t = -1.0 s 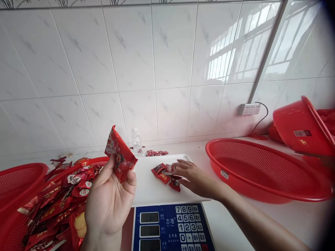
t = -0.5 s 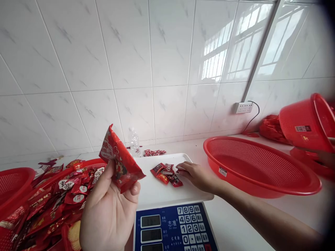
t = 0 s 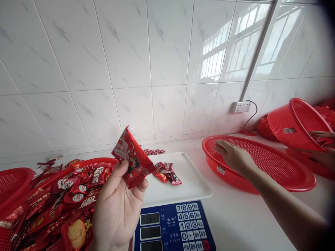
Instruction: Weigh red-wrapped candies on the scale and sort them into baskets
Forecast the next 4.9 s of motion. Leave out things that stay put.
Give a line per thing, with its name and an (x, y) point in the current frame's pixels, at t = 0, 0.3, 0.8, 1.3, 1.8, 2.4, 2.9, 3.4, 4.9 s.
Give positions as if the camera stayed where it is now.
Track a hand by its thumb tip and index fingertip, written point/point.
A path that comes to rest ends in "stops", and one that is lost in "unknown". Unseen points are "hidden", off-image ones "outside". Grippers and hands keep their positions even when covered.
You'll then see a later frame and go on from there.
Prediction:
large red cartoon-couple packet: (132, 158) (139, 159) (147, 165) (141, 154) (163, 157) (166, 163) (164, 165) (168, 164) (146, 157)
red candy with white markings: (217, 147) (219, 150) (224, 155) (232, 163) stops
dark red candy with dotted ends: (167, 168) (167, 168) (166, 169) (176, 158) (178, 170) (180, 183) (178, 185) (179, 179) (212, 148)
left hand: (129, 163)/(128, 147) (138, 161)/(136, 148) (146, 162)/(132, 143) (149, 160)/(150, 152) (175, 171)/(176, 169) (168, 172)/(166, 193) (163, 173)/(164, 196) (159, 171)/(171, 188) (145, 163)/(149, 157)
right hand: (216, 145)/(214, 146) (217, 150)/(216, 143) (170, 171)/(165, 169) (182, 157)/(177, 159) (189, 167)/(184, 160) (185, 186)/(196, 201) (190, 187)/(190, 206) (190, 177)/(178, 178) (216, 151)/(215, 150)

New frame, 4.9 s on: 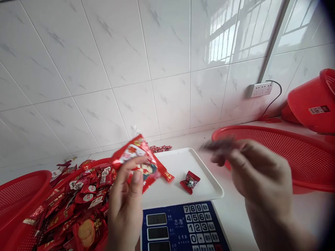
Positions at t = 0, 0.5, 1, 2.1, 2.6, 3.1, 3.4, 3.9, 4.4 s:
large red cartoon-couple packet: (139, 162) (129, 160) (127, 161) (158, 162) (154, 157) (135, 158) (116, 161) (104, 168) (108, 169)
dark red candy with dotted ends: (219, 146) (243, 121) (241, 149) stops
red and black candy: (190, 182) (190, 182) (190, 182) (180, 172) (178, 168) (268, 160) stops
slim red and orange candy: (165, 174) (165, 174) (165, 174) (165, 174) (165, 174) (165, 174) (165, 174) (156, 171) (195, 141)
left hand: (137, 169)/(144, 161) (127, 168)/(128, 152) (124, 169)/(124, 150) (165, 176)/(169, 191) (161, 171)/(167, 172) (137, 168)/(135, 150) (114, 172)/(110, 146) (105, 181)/(106, 152) (106, 183)/(109, 154)
right hand: (223, 150)/(221, 150) (248, 121)/(247, 127) (193, 183)/(180, 166) (186, 178)/(185, 178) (185, 167)/(190, 183) (224, 122)/(220, 122) (161, 182)/(153, 167) (163, 171)/(155, 170) (201, 140)/(197, 139)

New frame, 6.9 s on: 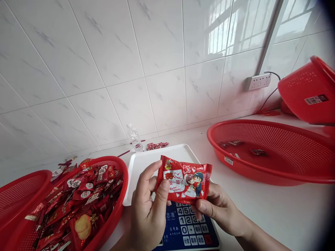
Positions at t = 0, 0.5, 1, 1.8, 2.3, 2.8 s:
large red cartoon-couple packet: (185, 181) (185, 175) (179, 167) stops
left hand: (164, 180)/(160, 163) (177, 182)/(164, 157) (167, 174)/(168, 158) (108, 213)/(110, 214) (118, 213)/(120, 193) (114, 221)/(122, 200)
right hand: (198, 204)/(201, 224) (198, 194)/(197, 208) (188, 167)/(189, 161) (180, 193)/(174, 179) stops

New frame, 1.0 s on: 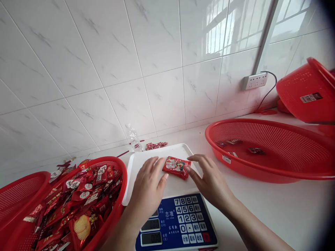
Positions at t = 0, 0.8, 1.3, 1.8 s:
left hand: (165, 173)/(166, 158) (106, 214)/(109, 215) (117, 214)/(118, 193) (113, 222)/(120, 201)
right hand: (185, 166)/(186, 160) (178, 192)/(171, 178) stops

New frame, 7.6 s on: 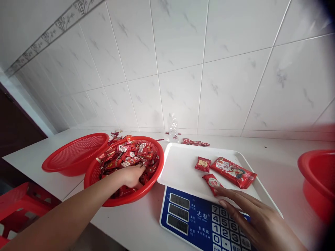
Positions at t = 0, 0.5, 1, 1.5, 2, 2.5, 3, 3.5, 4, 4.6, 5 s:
small orange-red candy: hidden hidden hidden (138, 152) (166, 145) (213, 177) (192, 153) hidden hidden (188, 166) (188, 166)
small red candy with green-gold band: hidden hidden hidden hidden hidden (225, 188) (233, 176) (224, 181) (229, 184) (234, 186) (188, 190)
right hand: (223, 202)/(214, 191) (224, 203)/(214, 191) (226, 203)/(215, 191) (226, 202)/(215, 192) (228, 199)/(216, 188) (228, 195)/(220, 175) (248, 185)/(239, 181) (232, 189)/(222, 182) (236, 187)/(228, 175) (238, 190)/(228, 180) (201, 208)/(194, 190)

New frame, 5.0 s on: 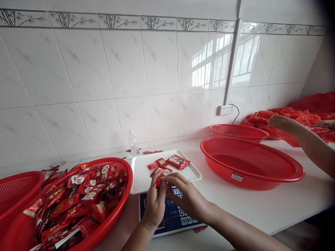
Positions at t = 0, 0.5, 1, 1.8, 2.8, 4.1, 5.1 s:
red candy with round white label: (166, 172) (166, 172) (166, 172) (164, 174) (174, 171) stops
small red candy with green-gold band: (158, 183) (154, 190) (146, 184) (132, 174) (151, 181) stops
left hand: (163, 180)/(163, 170) (156, 187)/(154, 174) (147, 181)/(142, 170) (136, 173)/(132, 164) (156, 181)/(153, 169) stops
right hand: (168, 190)/(162, 179) (182, 168)/(175, 165) (166, 181)/(159, 177) (162, 175)/(158, 174) (174, 181)/(169, 179) (178, 169)/(176, 159) unknown

